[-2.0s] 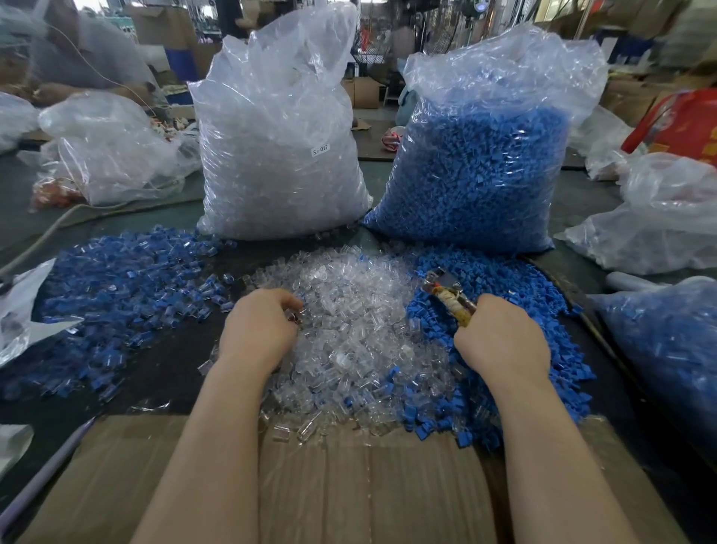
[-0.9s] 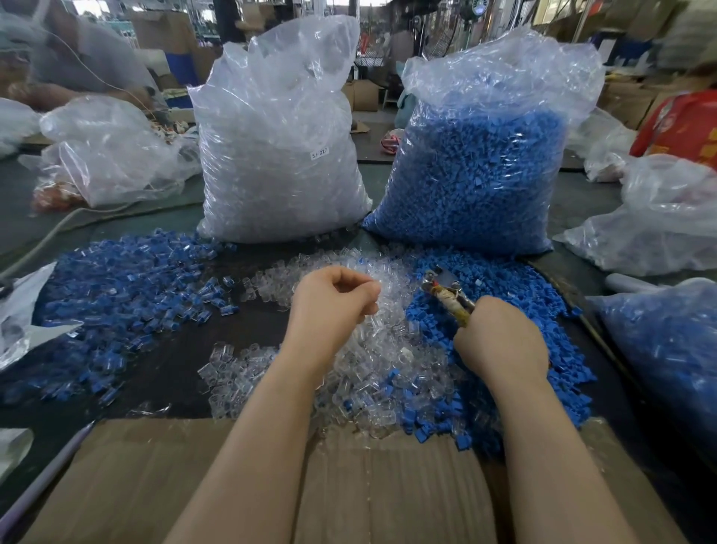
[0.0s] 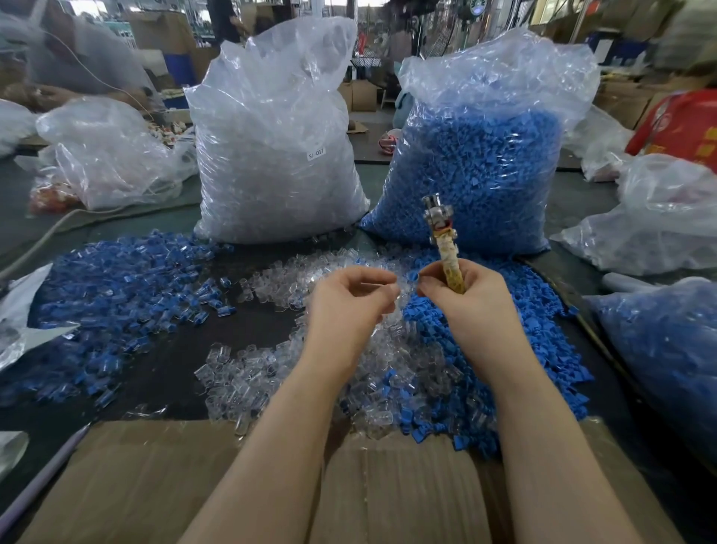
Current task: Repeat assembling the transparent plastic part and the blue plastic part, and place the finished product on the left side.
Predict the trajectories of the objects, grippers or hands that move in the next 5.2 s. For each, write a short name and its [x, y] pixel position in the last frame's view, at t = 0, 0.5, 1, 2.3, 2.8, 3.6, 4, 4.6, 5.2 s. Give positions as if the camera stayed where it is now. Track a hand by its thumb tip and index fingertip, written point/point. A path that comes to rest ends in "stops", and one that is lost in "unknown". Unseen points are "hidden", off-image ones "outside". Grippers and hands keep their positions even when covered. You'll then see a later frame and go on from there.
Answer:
metal pliers with taped handle: [445, 239] [442, 238] [436, 238] [455, 275] [465, 279] [450, 302] [451, 292] [453, 266] [444, 262]
left hand: [396, 286]/[395, 275] [401, 281]/[401, 269] [401, 276]/[398, 270] [196, 305]/[195, 298] [214, 323]/[207, 297] [318, 319]/[314, 316] [319, 318]/[315, 324] [320, 306]/[317, 319] [329, 301]/[326, 307]
right hand: [419, 274]/[419, 281] [411, 276]/[410, 275] [410, 272]/[409, 279] [455, 305]/[470, 315] [472, 310]/[482, 316] [470, 329]/[479, 327] [467, 316]/[480, 319] [452, 286]/[467, 296] [439, 284]/[454, 291]

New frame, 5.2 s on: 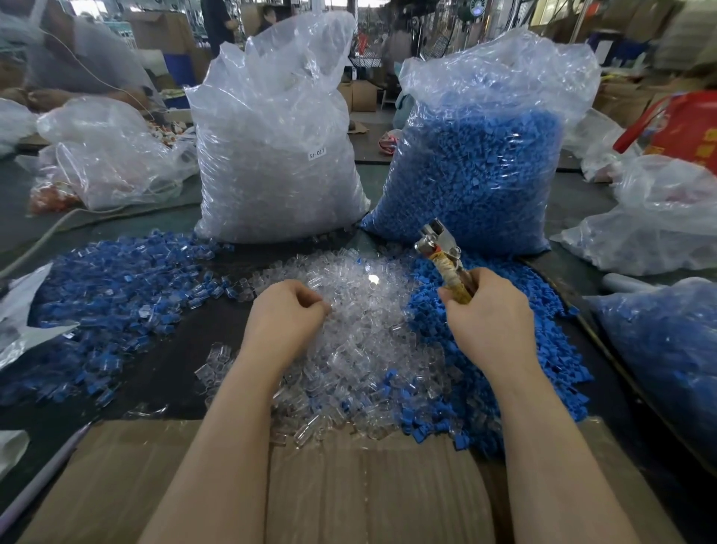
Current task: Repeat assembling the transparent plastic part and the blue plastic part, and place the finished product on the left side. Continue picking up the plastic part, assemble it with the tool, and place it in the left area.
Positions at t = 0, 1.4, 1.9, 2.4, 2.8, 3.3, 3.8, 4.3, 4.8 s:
metal pliers with taped handle: [444, 261] [415, 241] [418, 239] [418, 264] [410, 278] [406, 280] [404, 277] [447, 291] [454, 294]
small clear plastic part: hidden [392, 268] [396, 271] [379, 258] [372, 253] [372, 253] [351, 257] hidden hidden
small blue plastic part: hidden [397, 264] [399, 267] [383, 255] [376, 250] [374, 251] [355, 255] hidden hidden
left hand: [329, 300]/[326, 306] [392, 274]/[392, 263] [398, 274]/[398, 260] [380, 261]/[377, 253] [373, 259]/[370, 249] [369, 259]/[368, 252] [345, 265]/[343, 258] [209, 320]/[200, 306] [252, 303]/[261, 292]
right hand: [439, 283]/[454, 290] [402, 266]/[414, 271] [403, 273]/[401, 279] [407, 306]/[407, 304] [398, 318]/[403, 310] [415, 323]/[409, 320] [409, 314]/[407, 313] [457, 310]/[461, 303] [469, 319]/[483, 323]

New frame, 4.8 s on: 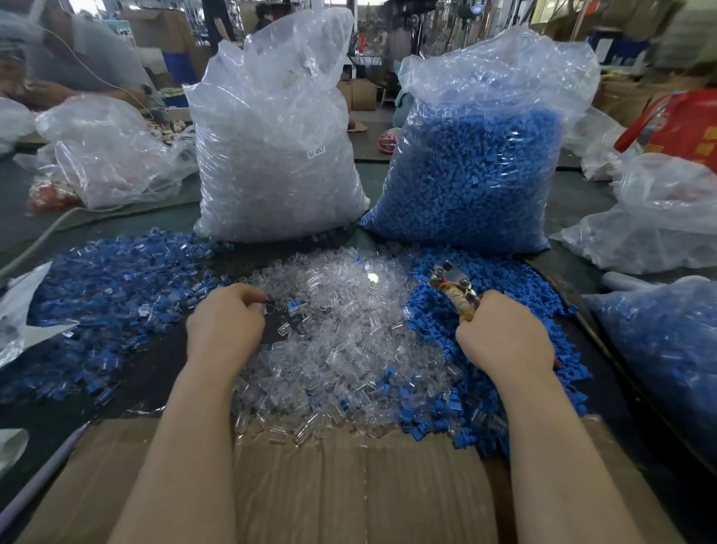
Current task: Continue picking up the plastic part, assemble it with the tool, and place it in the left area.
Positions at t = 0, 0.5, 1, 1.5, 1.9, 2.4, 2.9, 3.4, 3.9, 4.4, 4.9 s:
metal pliers with taped handle: [454, 293] [444, 305] [446, 298] [442, 302] [445, 278] [446, 255] [441, 244] [439, 245] [439, 245] [435, 244] [430, 243]
small clear plastic part: hidden hidden hidden hidden hidden [375, 279] [405, 279] [408, 277] [409, 274] [406, 268] [405, 267]
left hand: [252, 302]/[261, 291] [264, 312]/[257, 302] [275, 319]/[268, 287] [294, 320]/[297, 301] [285, 288]/[294, 282] [371, 287]/[373, 276] [401, 283]/[399, 279] [408, 281]/[407, 278] [407, 278]/[403, 272] [408, 277]/[405, 269] [405, 275]/[404, 265]
right hand: [469, 317]/[482, 322] [463, 329]/[469, 323] [465, 321]/[473, 319] [461, 322]/[466, 319] [452, 301]/[463, 306] [429, 284]/[435, 278] [413, 273]/[418, 271] [414, 273]/[415, 271] [416, 269]/[427, 277] [412, 266]/[420, 276] [412, 272]/[416, 277]

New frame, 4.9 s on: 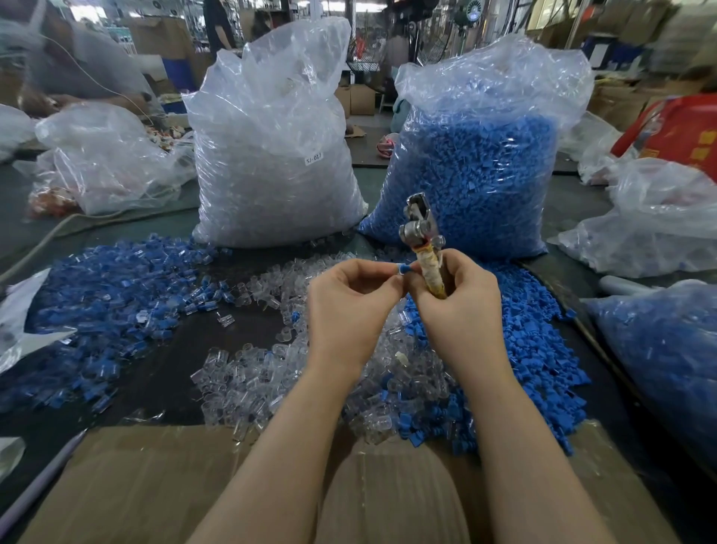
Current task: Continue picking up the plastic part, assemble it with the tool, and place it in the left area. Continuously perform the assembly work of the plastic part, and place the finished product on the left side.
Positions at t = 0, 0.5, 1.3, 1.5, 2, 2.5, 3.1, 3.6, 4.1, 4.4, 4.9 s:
metal pliers with taped handle: [426, 249] [426, 268] [413, 286] [414, 286] [421, 281] [446, 287] [449, 306] [445, 309] [447, 306] [467, 294] [458, 304]
small clear plastic part: [401, 273] [381, 265] [380, 265] [382, 265] hidden hidden hidden hidden hidden hidden hidden
small blue plastic part: [403, 268] [385, 263] [382, 261] [384, 262] hidden hidden hidden hidden hidden hidden hidden
left hand: [402, 281]/[400, 270] [383, 273]/[380, 267] [379, 268]/[377, 266] [379, 270]/[377, 267] [322, 277]/[319, 272] [196, 321]/[199, 293] [207, 325]/[214, 315] [230, 323]/[240, 315] [250, 332]/[267, 312] [271, 327]/[279, 327] [294, 324]/[295, 320]
right hand: [408, 277]/[413, 283] [414, 301]/[411, 298] [413, 322]/[404, 315] [422, 323]/[410, 319] [422, 310]/[421, 311] [447, 306]/[458, 316] [463, 327]/[473, 327] [462, 330]/[468, 329] [463, 326]/[470, 324] [482, 321]/[494, 314] [474, 332]/[483, 330]

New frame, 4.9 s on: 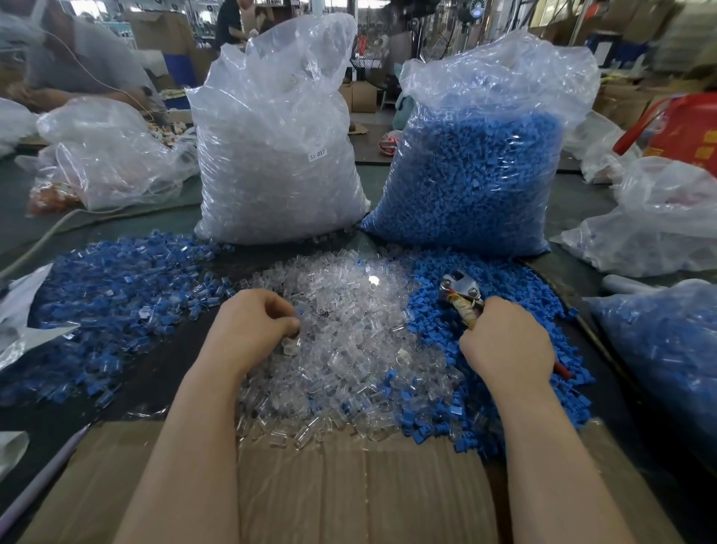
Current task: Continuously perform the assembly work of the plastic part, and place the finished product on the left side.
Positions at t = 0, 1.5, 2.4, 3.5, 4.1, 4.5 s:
metal pliers with taped handle: [462, 302] [438, 306] [447, 250] [429, 258] [420, 283] [417, 284]
small clear plastic part: hidden [389, 293] [403, 287] [390, 267] [386, 258] [384, 259]
small blue plastic part: hidden hidden [413, 275] [394, 265] [389, 255] [386, 255]
left hand: [297, 321]/[299, 317] [387, 295]/[381, 292] [404, 289]/[399, 285] [391, 270]/[388, 268] [382, 264]/[381, 261] [382, 264]/[381, 261]
right hand: [477, 330]/[487, 328] [453, 322]/[462, 325] [419, 273]/[422, 280] [412, 286]/[409, 287] [417, 316]/[410, 312] [417, 316]/[410, 316]

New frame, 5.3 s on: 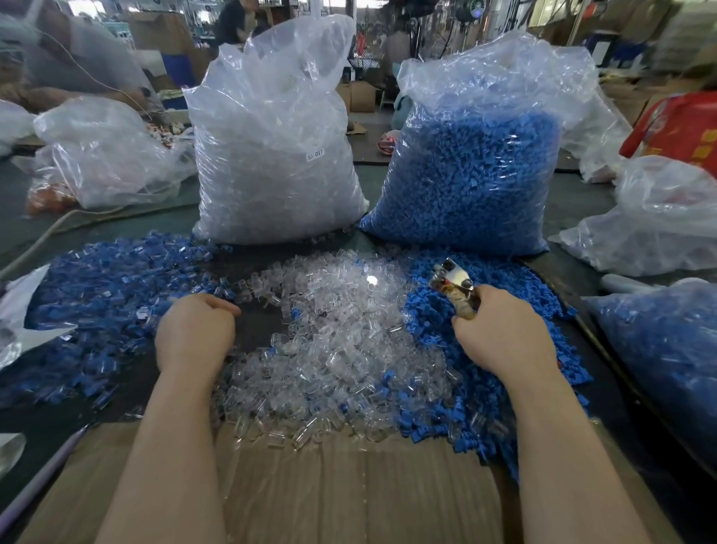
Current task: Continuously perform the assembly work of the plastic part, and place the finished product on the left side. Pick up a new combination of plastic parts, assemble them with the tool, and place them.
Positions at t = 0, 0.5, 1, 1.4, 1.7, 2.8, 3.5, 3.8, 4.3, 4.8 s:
metal pliers with taped handle: [455, 290] [465, 301] [461, 294] [454, 278] [448, 264] [429, 259] [432, 252] [427, 250] [425, 270] [423, 284]
small clear plastic part: hidden hidden hidden hidden [385, 286] [401, 278] [405, 273] [403, 272] [386, 265] [388, 261]
small blue plastic part: hidden hidden hidden hidden hidden hidden [406, 268] [406, 268] [389, 262] [391, 258]
left hand: [210, 326]/[239, 311] [250, 336]/[220, 327] [292, 319]/[302, 304] [356, 306]/[352, 286] [387, 298]/[384, 284] [403, 288]/[397, 281] [407, 280]/[404, 276] [406, 278]/[399, 274] [384, 269]/[383, 268] [383, 267]/[383, 264]
right hand: [460, 310]/[470, 317] [472, 327]/[491, 319] [471, 319]/[481, 321] [461, 300]/[462, 299] [430, 288]/[435, 282] [407, 276]/[415, 288] [412, 268]/[419, 274] [411, 271]/[412, 273] [409, 299]/[407, 299] [414, 311]/[408, 304]

